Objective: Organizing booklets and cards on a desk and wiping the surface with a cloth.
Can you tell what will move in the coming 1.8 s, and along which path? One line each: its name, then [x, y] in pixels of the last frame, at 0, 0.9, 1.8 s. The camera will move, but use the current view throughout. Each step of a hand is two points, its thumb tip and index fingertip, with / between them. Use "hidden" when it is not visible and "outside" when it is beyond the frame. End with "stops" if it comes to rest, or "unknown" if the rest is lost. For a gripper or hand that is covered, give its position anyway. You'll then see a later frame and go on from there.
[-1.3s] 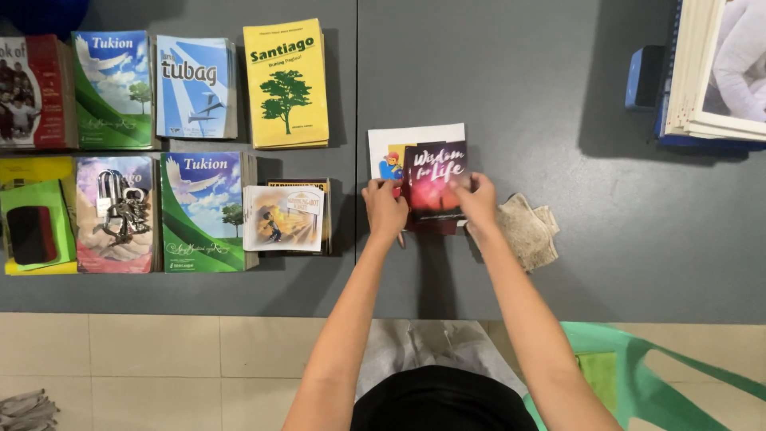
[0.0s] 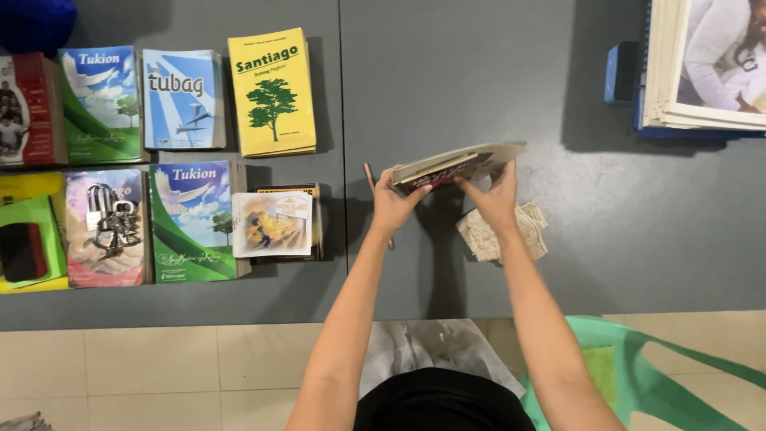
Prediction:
stack of booklets with Wisdom for Life cover: [450, 168] [451, 146] [162, 196]
left hand: [428, 186]/[409, 167] [422, 179]/[408, 160] [166, 234]/[129, 209]
right hand: [456, 182]/[487, 149] [469, 174]/[476, 160] [197, 232]/[197, 191]

